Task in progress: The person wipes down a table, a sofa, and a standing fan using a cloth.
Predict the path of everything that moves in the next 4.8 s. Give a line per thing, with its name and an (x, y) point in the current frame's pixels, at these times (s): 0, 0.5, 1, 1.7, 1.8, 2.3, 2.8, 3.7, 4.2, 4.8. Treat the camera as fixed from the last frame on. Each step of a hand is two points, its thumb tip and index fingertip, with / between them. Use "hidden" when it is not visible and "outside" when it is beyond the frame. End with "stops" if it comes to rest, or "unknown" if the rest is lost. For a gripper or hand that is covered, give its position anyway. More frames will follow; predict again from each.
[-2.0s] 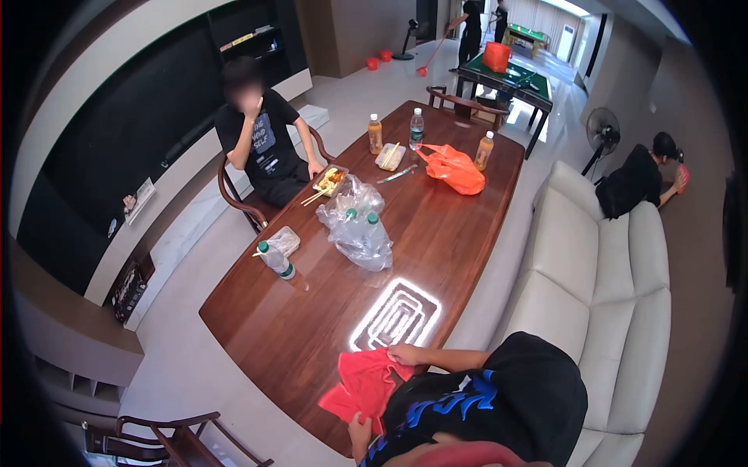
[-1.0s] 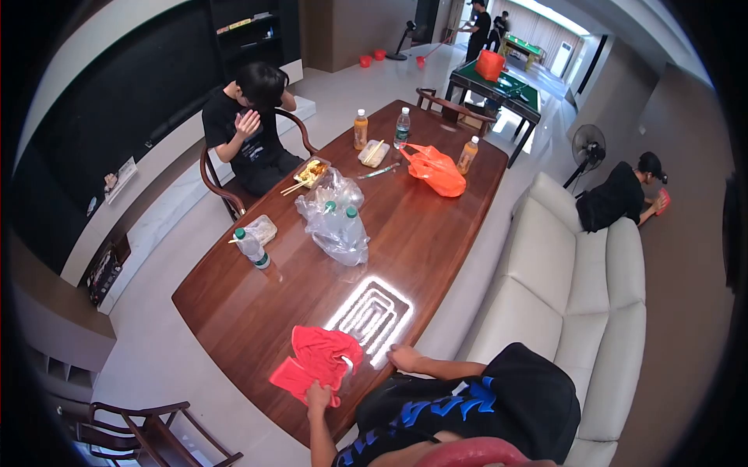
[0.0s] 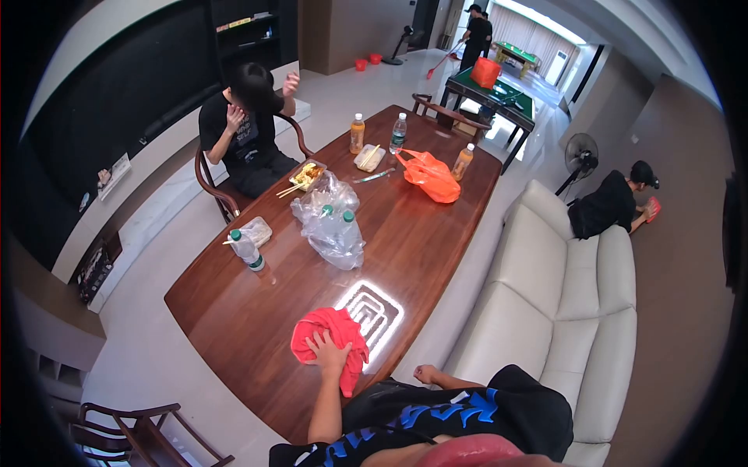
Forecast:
red cloth: (331, 343) (269, 379) (370, 366) (303, 418) (315, 397) (359, 339) stops
left hand: (351, 346)/(326, 332) (272, 377)/(246, 378) (392, 368)/(379, 352) (319, 412)/(293, 412) (331, 394)/(306, 387) (367, 357)/(357, 338) (359, 367)/(351, 351) (358, 367)/(352, 352) (338, 332)/(339, 325) (278, 433)/(206, 328)
right hand: (412, 375)/(414, 375) (411, 372)/(411, 374) (375, 349)/(388, 337) (300, 397)/(295, 390) (323, 368)/(318, 363) (386, 330)/(383, 319) stops

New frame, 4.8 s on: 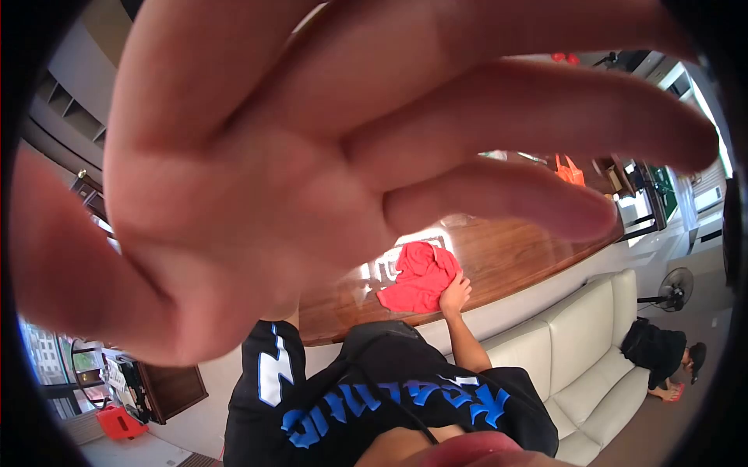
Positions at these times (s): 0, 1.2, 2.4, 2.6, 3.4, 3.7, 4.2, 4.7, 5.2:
red cloth: (422, 278) hidden (421, 277) (419, 276) (375, 258) (369, 212) (366, 213) (369, 287) (370, 266)
left hand: (436, 318)/(486, 145) (374, 260)/(339, 49) (412, 248)/(351, 93) (396, 224)/(379, 183) (362, 283)/(370, 267) (357, 235)/(365, 216) (354, 243)/(359, 217) (361, 313)/(365, 294) (372, 292)/(366, 271)
right hand: (453, 284)/(459, 272) (453, 285)/(460, 271) (451, 286)/(460, 270) (443, 286)/(455, 266) (387, 273)/(385, 252) (382, 238)/(383, 216) (381, 243)/(379, 215) (387, 308)/(380, 284) (382, 291)/(385, 267)

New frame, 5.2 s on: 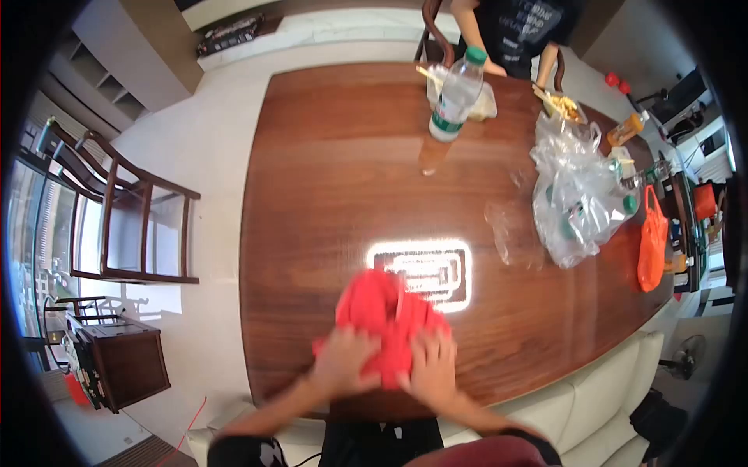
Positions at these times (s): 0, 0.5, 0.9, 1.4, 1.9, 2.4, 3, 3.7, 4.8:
red cloth: (386, 326) (377, 222) (400, 272) (398, 299) (388, 392) (381, 262) (394, 337) (389, 345) (389, 362)
left hand: (380, 374)/(377, 338) (372, 257)/(365, 228) (388, 299)/(381, 275) (388, 326)/(378, 304) (380, 419)/(375, 403) (377, 287)/(363, 265) (386, 371)/(375, 344) (370, 381)/(371, 351) (388, 386)/(370, 366)
right hand: (398, 369)/(411, 334) (388, 259)/(407, 225) (401, 304)/(428, 278) (402, 323)/(428, 298) (397, 415)/(406, 397) (393, 290)/(407, 259) (395, 373)/(410, 344) (403, 376)/(412, 345) (417, 390)/(414, 359)

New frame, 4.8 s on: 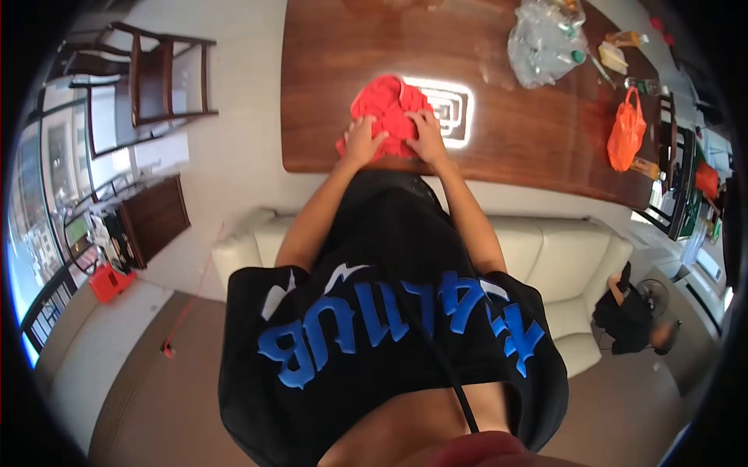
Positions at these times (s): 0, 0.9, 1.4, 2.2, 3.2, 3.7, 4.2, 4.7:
red cloth: (389, 116) (391, 110) (357, 89) (341, 76) (354, 112) (481, 118) (363, 102) (355, 106)
left hand: (387, 134)/(375, 120) (355, 131)/(360, 124) (316, 150)/(314, 138) (305, 155)/(297, 123) (307, 153)/(296, 124) (320, 152)/(298, 124) (311, 136)/(295, 124) (286, 105)/(279, 101)
right hand: (407, 141)/(406, 114) (383, 133)/(385, 100) (357, 114)/(355, 90) (333, 103)/(338, 83) (349, 141)/(349, 119) (481, 140)/(487, 117) (354, 130)/(357, 109) (408, 125)/(412, 109)

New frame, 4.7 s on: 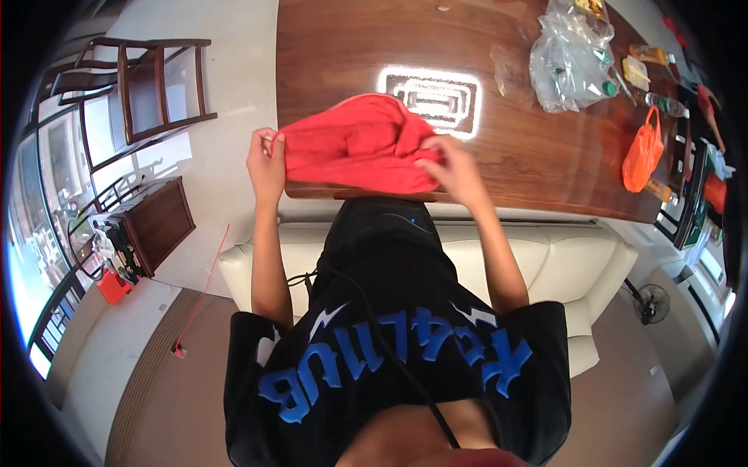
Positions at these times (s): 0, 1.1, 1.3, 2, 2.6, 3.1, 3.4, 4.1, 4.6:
red cloth: (360, 144) (423, 140) (442, 173) (409, 92) outside (370, 11) (474, 171) (586, 176) (585, 146)
left hand: (283, 141)/(275, 136) (435, 135)/(409, 142) (434, 155)/(429, 165) (389, 105)/(379, 78) outside (350, 26)/(335, 2) (453, 187)/(462, 156) (567, 185)/(580, 161) (572, 161)/(571, 133)
right hand: (418, 168)/(423, 147) (459, 206)/(471, 190) (453, 189)/(464, 175) (406, 103)/(413, 77) outside (365, 17)/outside (470, 183)/(486, 165) (586, 178)/(598, 166) (583, 151)/(592, 134)

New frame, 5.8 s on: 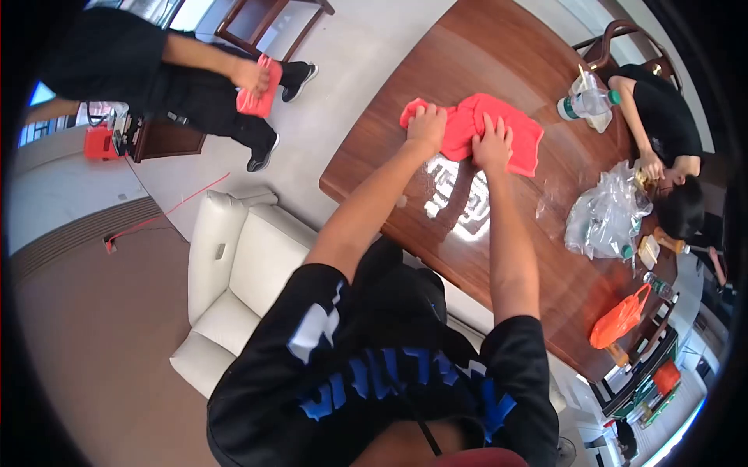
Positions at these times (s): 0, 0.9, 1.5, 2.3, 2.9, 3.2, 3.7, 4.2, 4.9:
red cloth: (473, 131) (507, 135) (489, 293) (557, 312) (575, 299) (562, 331) (580, 373) (592, 381) (601, 417)
left hand: (434, 131)/(438, 121) (480, 117)/(490, 110) (470, 288)/(472, 284) (545, 296)/(553, 289) (552, 296)/(555, 292) (540, 325)/(543, 320) (567, 370)/(574, 370) (599, 372)/(604, 370) (607, 417)/(605, 418)
right hand: (476, 138)/(484, 118) (499, 144)/(517, 131) (478, 307)/(495, 294) (550, 322)/(567, 318) (570, 303)/(581, 294) (560, 341)/(568, 333) (577, 377)/(584, 374) (585, 390)/(590, 386) (593, 419)/(595, 416)

